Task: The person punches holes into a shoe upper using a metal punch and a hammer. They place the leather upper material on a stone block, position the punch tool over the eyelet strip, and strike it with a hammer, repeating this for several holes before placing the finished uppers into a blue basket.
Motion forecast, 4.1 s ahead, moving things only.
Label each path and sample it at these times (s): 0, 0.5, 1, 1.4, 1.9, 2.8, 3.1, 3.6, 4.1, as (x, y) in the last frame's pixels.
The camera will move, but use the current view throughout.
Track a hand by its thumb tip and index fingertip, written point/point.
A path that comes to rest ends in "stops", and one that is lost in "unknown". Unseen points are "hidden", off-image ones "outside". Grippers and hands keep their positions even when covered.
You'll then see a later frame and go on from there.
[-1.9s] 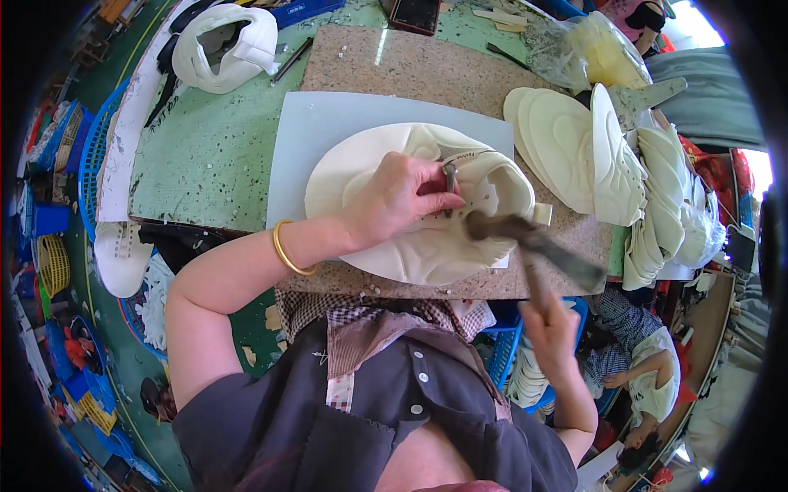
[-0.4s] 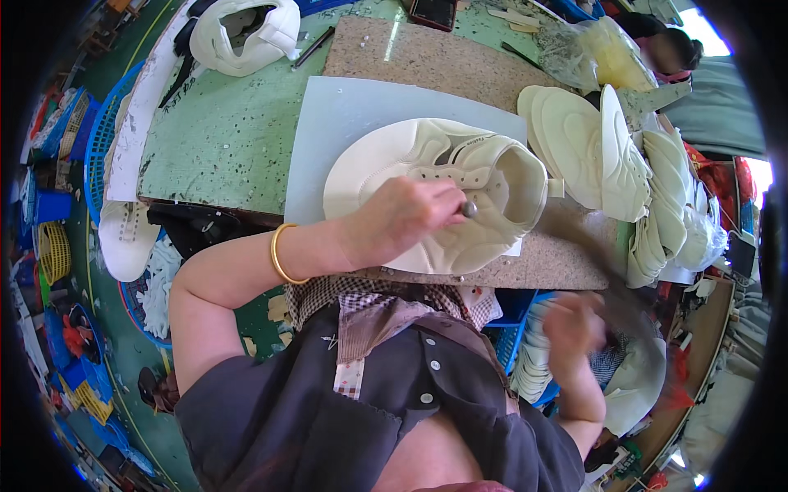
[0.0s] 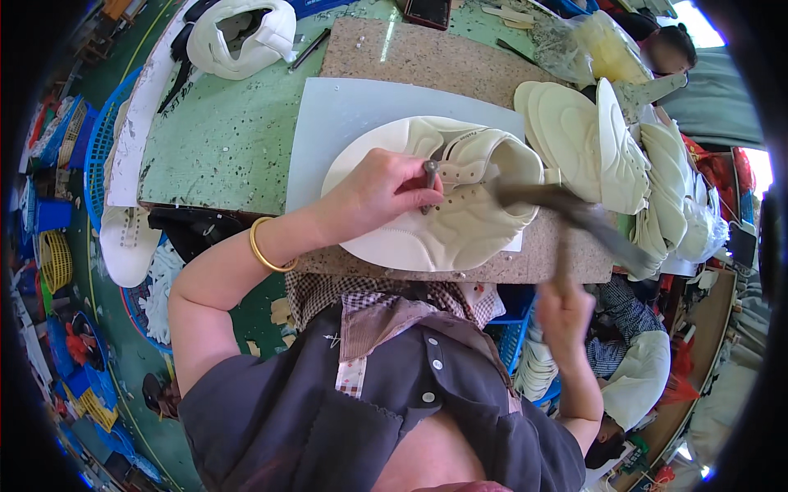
wooden-handled hammer: (566, 228) (497, 272) (591, 333) (562, 287) (560, 309) (631, 258) (628, 215) (596, 236) (528, 235)
metal hole punch: (428, 182) (411, 119) hidden hidden hidden (514, 207) (522, 249) (470, 163) (475, 158)
cream shoe upper: (431, 197) (435, 199) outside stops
cream shoe upper: (240, 37) (240, 37) (240, 37) (248, 29) (231, 35) (434, 115) (437, 157) (442, 201) (453, 192)
left hand: (438, 199)/(433, 194) (432, 123)/(429, 121) outside (227, 28)/(227, 15) (204, 72)/(218, 34) (506, 242)/(502, 215) (507, 244)/(505, 224) (483, 180)/(480, 183) (484, 172)/(484, 173)
right hand: (551, 286)/(549, 296) (492, 306)/(501, 300) (571, 333)/(558, 339) (566, 282)/(556, 286) (558, 309)/(547, 316) (595, 284)/(583, 300) (586, 255)/(579, 272) (564, 278)/(564, 293) (541, 272)/(554, 276)

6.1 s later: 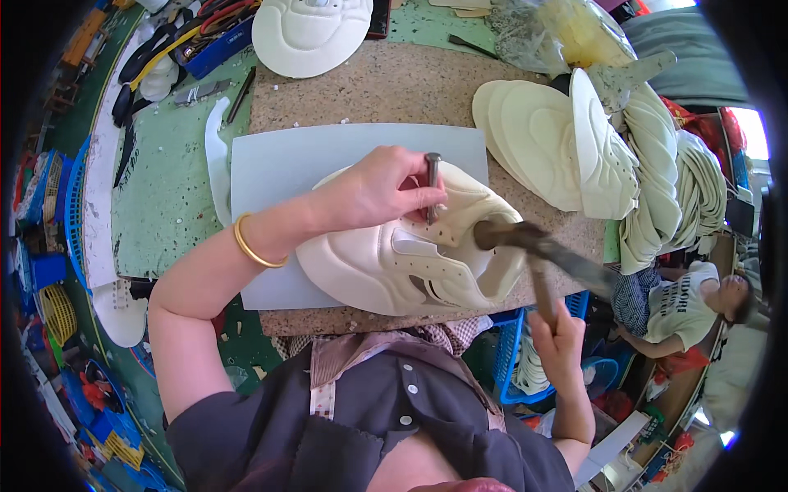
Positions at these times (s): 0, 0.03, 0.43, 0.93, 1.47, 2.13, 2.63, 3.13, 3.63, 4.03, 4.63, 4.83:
wooden-handled hammer: (538, 261) (554, 255) (545, 251) (526, 252) (527, 248) (494, 292) (510, 285) (623, 329) (652, 296) (502, 296) (499, 294) (685, 315)
metal hole punch: (432, 184) (435, 187) (448, 221) (428, 207) (416, 201) (434, 173) (454, 200) (492, 240) (450, 210) (430, 204) (419, 211) (423, 219)
cream shoe upper: (412, 240) (415, 241) (413, 236) (409, 237) (404, 241) (411, 205) (418, 220) (425, 218) (417, 221) (418, 225) stops
left hand: (444, 205)/(439, 199) (444, 206)/(439, 202) (442, 214)/(432, 203) (416, 209)/(413, 199) (409, 214)/(404, 202) (451, 187)/(453, 185) (465, 214)/(459, 215) (471, 242)/(467, 226) (454, 232)/(450, 221) (442, 219)/(439, 217) (430, 225)/(426, 222) (429, 241)/(423, 232)
right hand: (542, 313)/(547, 317) (542, 313)/(548, 317) (550, 306)/(553, 313) (539, 300)/(539, 307) (529, 300)/(534, 302) (497, 333)/(508, 335) (506, 322)/(509, 308) (553, 336)/(560, 335) (581, 332)/(584, 338) (501, 332)/(512, 333) (501, 331)/(512, 331) (585, 328)/(581, 336)

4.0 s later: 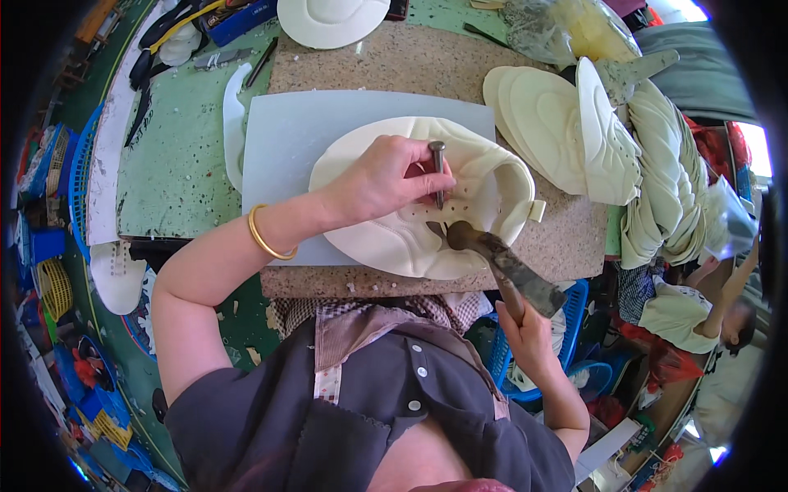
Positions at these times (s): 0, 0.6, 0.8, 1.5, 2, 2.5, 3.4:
wooden-handled hammer: (505, 271) (502, 269) (689, 282) (676, 330) (490, 41) (426, 20) (462, 34)
metal hole punch: (438, 171) (428, 176) (432, 184) (438, 214) (221, 60) hidden hidden
cream shoe upper: (424, 198) (425, 201) (420, 201) (426, 202) (428, 208) (428, 208) outside
left hand: (450, 185)/(446, 185) (438, 189)/(434, 188) (437, 205)/(431, 197) (438, 231)/(427, 214) (220, 67)/(220, 56) (251, 0)/outside (179, 211)/(177, 201)
right hand: (503, 309)/(513, 311) (502, 307)/(514, 309) (590, 299)/(585, 308) (559, 321)/(561, 321) (517, 76)/(539, 79) (464, 66)/(470, 40) outside

